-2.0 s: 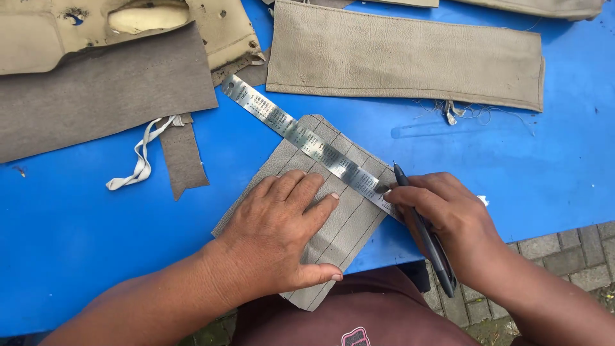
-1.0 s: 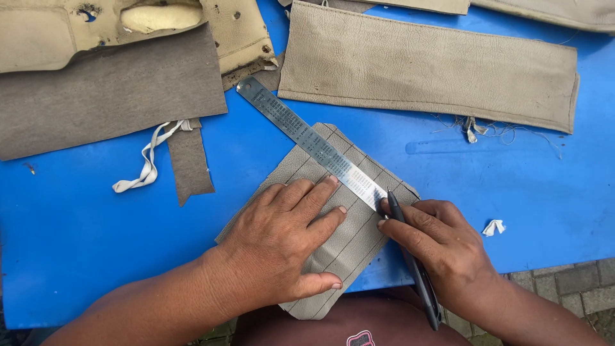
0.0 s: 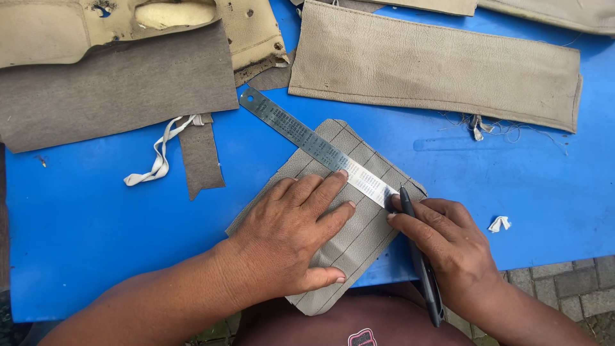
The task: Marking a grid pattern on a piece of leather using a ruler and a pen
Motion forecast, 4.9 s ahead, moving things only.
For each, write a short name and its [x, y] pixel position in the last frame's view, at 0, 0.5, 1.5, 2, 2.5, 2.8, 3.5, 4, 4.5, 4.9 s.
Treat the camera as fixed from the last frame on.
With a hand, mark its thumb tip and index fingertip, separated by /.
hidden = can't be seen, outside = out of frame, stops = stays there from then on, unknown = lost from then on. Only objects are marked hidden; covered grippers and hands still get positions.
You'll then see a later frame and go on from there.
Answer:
steel ruler: [348, 169] [368, 159] [366, 158] [367, 158] [366, 157] [366, 158] [373, 157] [373, 161] [368, 161] [367, 167]
black pen: [421, 255] [429, 244] [434, 238] [434, 238] [431, 237] [429, 237] [434, 228] [433, 246] [439, 246] [441, 253]
left hand: [339, 282]/[350, 208] [352, 267]/[362, 186] [349, 265]/[363, 185] [348, 263]/[364, 185] [351, 264]/[366, 182] [354, 257]/[354, 169] [324, 216]/[304, 167] [329, 219]/[325, 167] [323, 218]/[327, 165] [324, 220]/[330, 161]
right hand: [411, 235]/[394, 216] [420, 222]/[406, 204] [427, 221]/[408, 202] [428, 222]/[408, 203] [425, 220]/[403, 202] [424, 218]/[403, 203] [422, 202]/[411, 186] [418, 227]/[404, 212] [422, 229]/[406, 214] [423, 234]/[406, 219]

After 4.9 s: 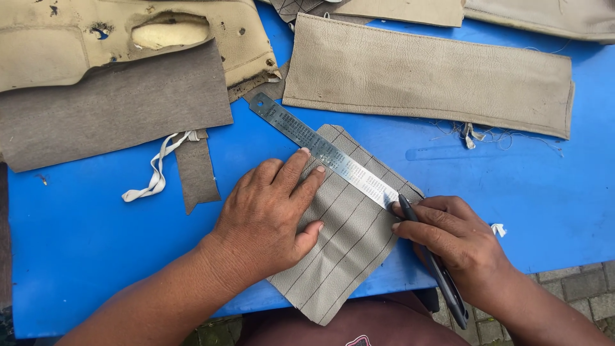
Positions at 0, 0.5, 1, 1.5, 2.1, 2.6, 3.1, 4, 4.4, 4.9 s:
steel ruler: [358, 176] [360, 178] [357, 174] [356, 182] [353, 183] [351, 182] [342, 180] [346, 181] stops
black pen: [433, 259] [469, 249] [443, 262] [438, 266] [440, 264] [487, 152] [382, 125] [401, 149] [455, 197] [491, 233]
left hand: [317, 229]/[321, 171] [314, 224]/[335, 176] [336, 254]/[341, 199] [335, 252]/[338, 184] [347, 279]/[348, 186] [353, 276]/[349, 186] [350, 277]/[343, 187] [350, 274]/[345, 187] stops
right hand: [414, 242]/[398, 226] [422, 234]/[437, 211] [419, 238]/[415, 227] [410, 242]/[409, 230] [412, 242]/[408, 228] [410, 154]/[413, 147] [332, 138]/[337, 127] [349, 160]/[352, 154] [398, 197]/[401, 192] [434, 226]/[432, 218]

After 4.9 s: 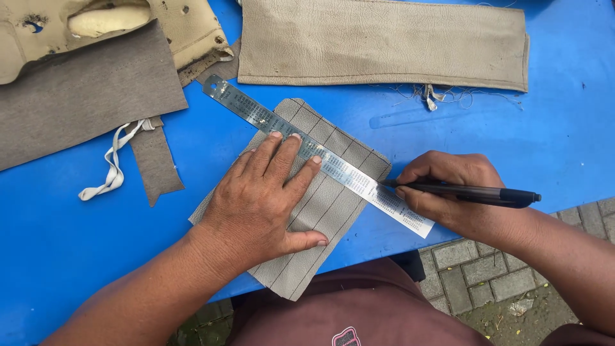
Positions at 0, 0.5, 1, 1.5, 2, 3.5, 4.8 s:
steel ruler: [318, 156] [317, 157] [330, 163] [336, 122] [315, 154] [313, 158] [302, 155]
black pen: [459, 191] [458, 199] [419, 230] [465, 202] [416, 219] [421, 228] [328, 107]
small gray leather piece with drawn lines: [292, 196] [292, 196] [292, 196] [304, 189] stops
left hand: [325, 247]/[316, 161] [324, 246]/[315, 160] [331, 247]/[302, 177] [319, 256]/[308, 178] [318, 253]/[304, 171] [325, 255]/[309, 164] [328, 252]/[312, 167]
right hand: [405, 192]/[403, 184] [406, 196]/[404, 189] [387, 212]/[388, 192] [421, 181]/[434, 160] [387, 183]/[391, 181] [386, 202]/[388, 194] [285, 120]/[274, 111]

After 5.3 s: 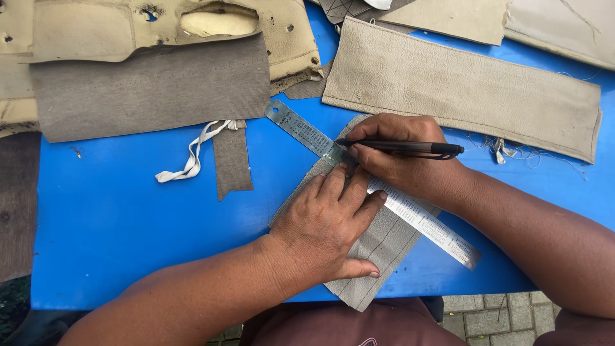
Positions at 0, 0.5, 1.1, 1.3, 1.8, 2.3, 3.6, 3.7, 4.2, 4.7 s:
steel ruler: [368, 181] [369, 182] [370, 182] [370, 180] [382, 188] [405, 146] [367, 183] stops
black pen: [400, 146] [443, 171] [520, 236] [523, 240] [474, 268] [527, 251] [460, 277] [482, 276] [465, 239] [469, 255]
small gray leather piece with drawn lines: [359, 210] [359, 210] [359, 210] [359, 210] [359, 210] [371, 204] stops
left hand: [373, 277]/[381, 193] [374, 277]/[380, 194] [370, 276]/[384, 195] [370, 274]/[384, 196] [382, 285]/[381, 212] [372, 302]/[385, 221] [366, 292]/[375, 206] [366, 290]/[376, 206] [366, 292]/[382, 207] [368, 297]/[382, 207]
right hand: [359, 148]/[349, 139] [393, 175]/[383, 168] [462, 229]/[452, 219] [466, 232]/[456, 224] [446, 240]/[450, 230] [460, 231]/[499, 214] [427, 249]/[431, 242] [439, 247]/[445, 240] [428, 221]/[432, 209] [430, 232]/[433, 224]

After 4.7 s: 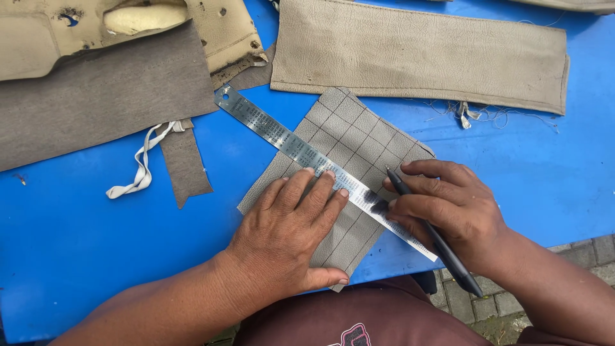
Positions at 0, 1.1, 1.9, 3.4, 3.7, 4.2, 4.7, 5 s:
steel ruler: [326, 170] [326, 174] [323, 174] [327, 174] [336, 178] [341, 157] [338, 172] [335, 167]
black pen: [432, 232] [381, 137] [359, 141] [539, 239] [434, 254] [466, 227] [442, 230] [419, 240]
small gray leather piece with drawn lines: [337, 186] [337, 186] [337, 186] [337, 186] [337, 186] [339, 183] [348, 175] [348, 175]
left hand: [344, 286]/[343, 194] [346, 278]/[336, 187] [343, 277]/[335, 186] [342, 277]/[340, 188] [341, 270]/[345, 201] [331, 288]/[337, 223] [340, 289]/[330, 226] [337, 281]/[337, 199]
right hand: [393, 213]/[395, 205] [335, 145]/[340, 132] [316, 147]/[321, 141] [464, 220]/[471, 212] [405, 238]/[410, 227] [428, 216]/[436, 205] [406, 227]/[413, 211] [400, 222]/[393, 218]

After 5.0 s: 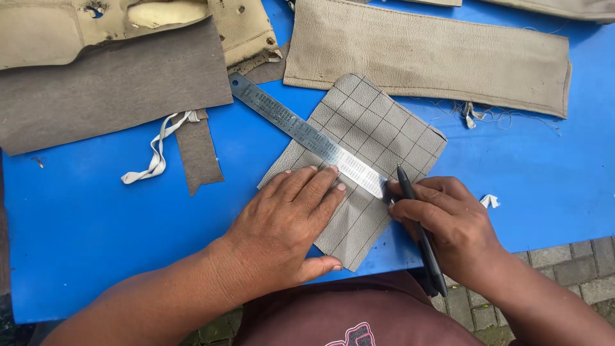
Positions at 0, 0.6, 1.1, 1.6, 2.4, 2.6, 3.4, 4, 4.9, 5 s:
steel ruler: [341, 160] [330, 161] [331, 167] [328, 165] [329, 164] [331, 168] [328, 166] stops
black pen: [421, 231] [409, 251] [408, 247] [413, 243] [425, 244] [424, 246] [428, 243] [431, 161] [360, 141] [365, 142]
right hand: [403, 214]/[396, 209] [392, 238]/[384, 229] [393, 233]/[383, 223] [400, 229]/[388, 220] [401, 229]/[397, 225] [402, 230]/[396, 225] [388, 225]/[389, 213] [383, 158]/[382, 148] [323, 142]/[321, 135] [328, 145]/[328, 139]

